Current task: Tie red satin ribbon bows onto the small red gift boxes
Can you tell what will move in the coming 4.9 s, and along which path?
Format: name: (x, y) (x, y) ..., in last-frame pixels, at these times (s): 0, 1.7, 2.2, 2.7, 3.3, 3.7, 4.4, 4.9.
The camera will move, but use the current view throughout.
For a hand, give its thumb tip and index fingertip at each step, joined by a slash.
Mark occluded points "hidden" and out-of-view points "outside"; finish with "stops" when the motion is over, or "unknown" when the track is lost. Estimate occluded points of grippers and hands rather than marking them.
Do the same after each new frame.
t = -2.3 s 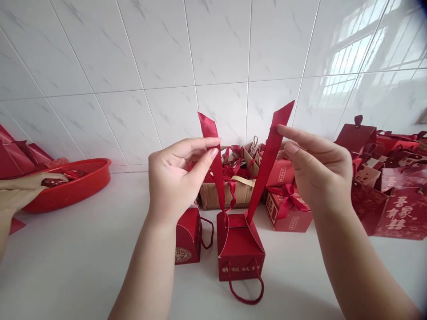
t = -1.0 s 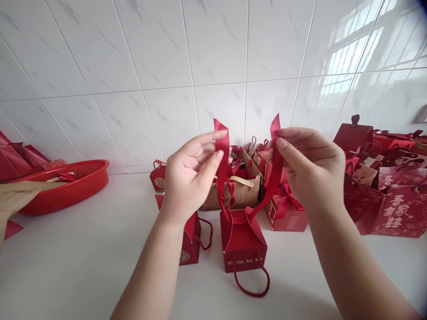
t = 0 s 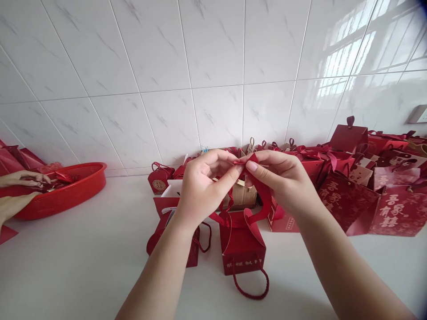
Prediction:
red satin ribbon: (246, 164) (235, 178) (238, 215) (236, 222) stops
round-topped red gift box with gold emblem: (189, 249) (189, 249) (189, 249) (189, 249) (165, 253) (138, 290) (135, 194) (146, 186)
left hand: (244, 166)/(241, 163) (209, 187)/(209, 190) (164, 226)/(165, 214) (140, 249)/(141, 241) (190, 263)/(205, 249) (166, 262)/(131, 232) (155, 197)/(138, 195) unknown
right hand: (250, 167)/(244, 164) (277, 173)/(275, 179) (304, 203)/(306, 209) (316, 214)/(319, 221) (253, 207)/(248, 205) (267, 204)/(260, 202) (267, 204)/(263, 201) (265, 206)/(260, 203)

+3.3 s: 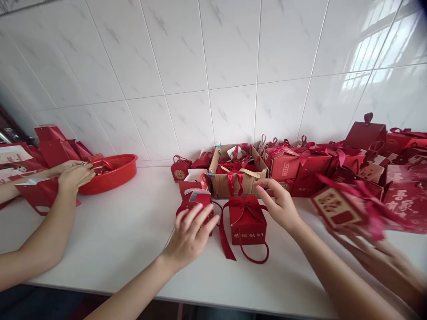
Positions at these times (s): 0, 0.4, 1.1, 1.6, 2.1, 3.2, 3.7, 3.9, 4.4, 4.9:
round-topped red gift box with gold emblem: (195, 208) (184, 221) (168, 176) (177, 169) (187, 161) (187, 161) (187, 161) (187, 161) (187, 161) hidden
open-topped light red gift box: (193, 183) (193, 183) (193, 183) (193, 183) (193, 183) (169, 198) (175, 187) (177, 184) (181, 177) (182, 175)
left hand: (207, 228)/(219, 218) (189, 227)/(165, 202) (177, 182)/(164, 180) unknown
right hand: (258, 189)/(255, 189) (271, 189)/(265, 188) (271, 189)/(268, 188) (269, 191)/(265, 190) (269, 189)/(266, 189) (267, 193)/(266, 192) (267, 192)/(266, 192) (267, 193)/(266, 192) (267, 194)/(265, 193) (264, 192)/(262, 198)

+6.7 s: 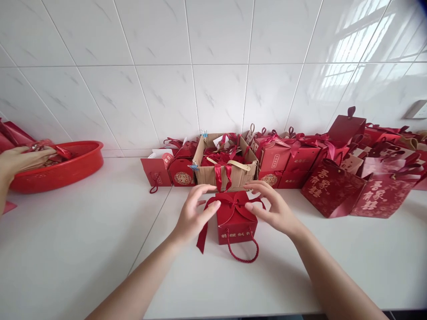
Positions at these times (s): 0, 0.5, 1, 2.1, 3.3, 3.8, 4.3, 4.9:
red satin ribbon: (234, 202) (234, 203) (235, 203) (233, 206) (244, 191) (238, 195) stops
left hand: (218, 201)/(216, 190) (230, 209)/(231, 198) (214, 193)/(216, 204) (211, 195)/(201, 211) (250, 196)/(244, 198) (242, 192)/(245, 188) (240, 194)/(245, 193) (236, 191)/(239, 194)
right hand: (246, 204)/(244, 189) (239, 212)/(233, 194) (253, 188)/(252, 194) (249, 191)/(269, 205) (282, 168)/(260, 166) (247, 198)/(247, 188) (248, 194)/(245, 194) (245, 201)/(238, 199)

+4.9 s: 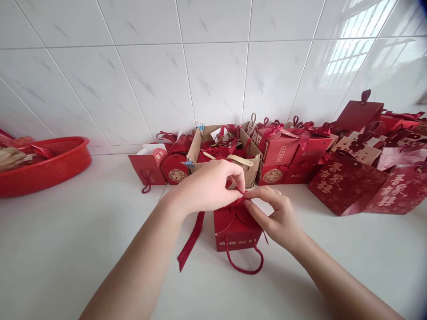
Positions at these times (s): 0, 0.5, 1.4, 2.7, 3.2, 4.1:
square red gift box with rope handle: (237, 228) (237, 228) (237, 228) (237, 228) (237, 228) (241, 236)
left hand: (239, 193)/(242, 197) (247, 194)/(251, 196) (222, 204)/(208, 213) (238, 202)/(237, 202) (235, 203)/(234, 199) (237, 211)/(235, 198)
right hand: (248, 203)/(241, 201) (242, 203)/(238, 206) (242, 205)/(239, 216) (238, 209)/(237, 225) (241, 205)/(238, 209) (244, 209)/(236, 206)

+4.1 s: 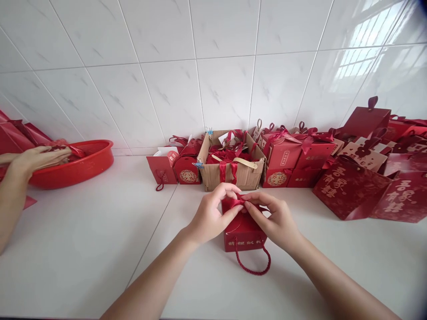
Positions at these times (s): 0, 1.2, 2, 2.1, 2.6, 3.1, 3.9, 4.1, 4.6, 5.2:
square red gift box with rope handle: (244, 228) (243, 231) (245, 232) (246, 234) (248, 239) (248, 250) (245, 259) (245, 257) (245, 257) (245, 253)
red satin ribbon: (240, 203) (240, 203) (247, 212) (248, 213) (255, 222) (255, 228) (254, 237) (253, 236) (253, 243) (252, 233)
left hand: (241, 207)/(240, 195) (237, 204)/(240, 184) (240, 214)/(239, 216) (240, 214)/(240, 216) (243, 218)/(243, 218) (239, 222)/(241, 224) (242, 236)/(244, 233) (241, 236)/(238, 233) (238, 233)/(236, 233) (243, 224)/(237, 231)
right hand: (247, 205)/(241, 203) (243, 206)/(241, 221) (258, 204)/(248, 190) (257, 204)/(249, 194) (270, 194)/(265, 201) (257, 216)/(251, 213) (254, 231)/(249, 220) (255, 229)/(253, 221) (263, 231)/(243, 243) (262, 226)/(248, 226)

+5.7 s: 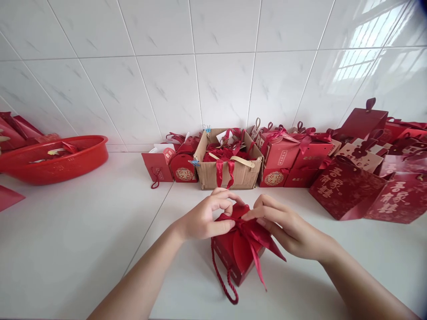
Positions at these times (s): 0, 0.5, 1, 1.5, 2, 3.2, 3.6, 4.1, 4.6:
square red gift box with rope handle: (240, 246) (240, 245) (244, 243) (247, 244) (247, 244) (248, 249) (246, 248) (247, 251) (247, 246)
red satin ribbon: (245, 228) (245, 223) (252, 229) (254, 228) (245, 230) (246, 226) (240, 227) (241, 235) (248, 228)
left hand: (232, 224)/(222, 225) (239, 222)/(223, 220) (251, 225)/(221, 218) (259, 235)/(241, 226) (245, 241)/(244, 222) (240, 230)/(235, 222) (239, 230)/(230, 223) (245, 218)/(227, 221) (251, 218)/(221, 219)
right hand: (263, 220)/(242, 222) (253, 215)/(257, 221) (255, 206)/(263, 219) (255, 205)/(260, 216) (257, 204)/(260, 214) (258, 225)/(249, 212) (257, 228)/(245, 232) (260, 231)/(245, 242) (256, 217)/(254, 218)

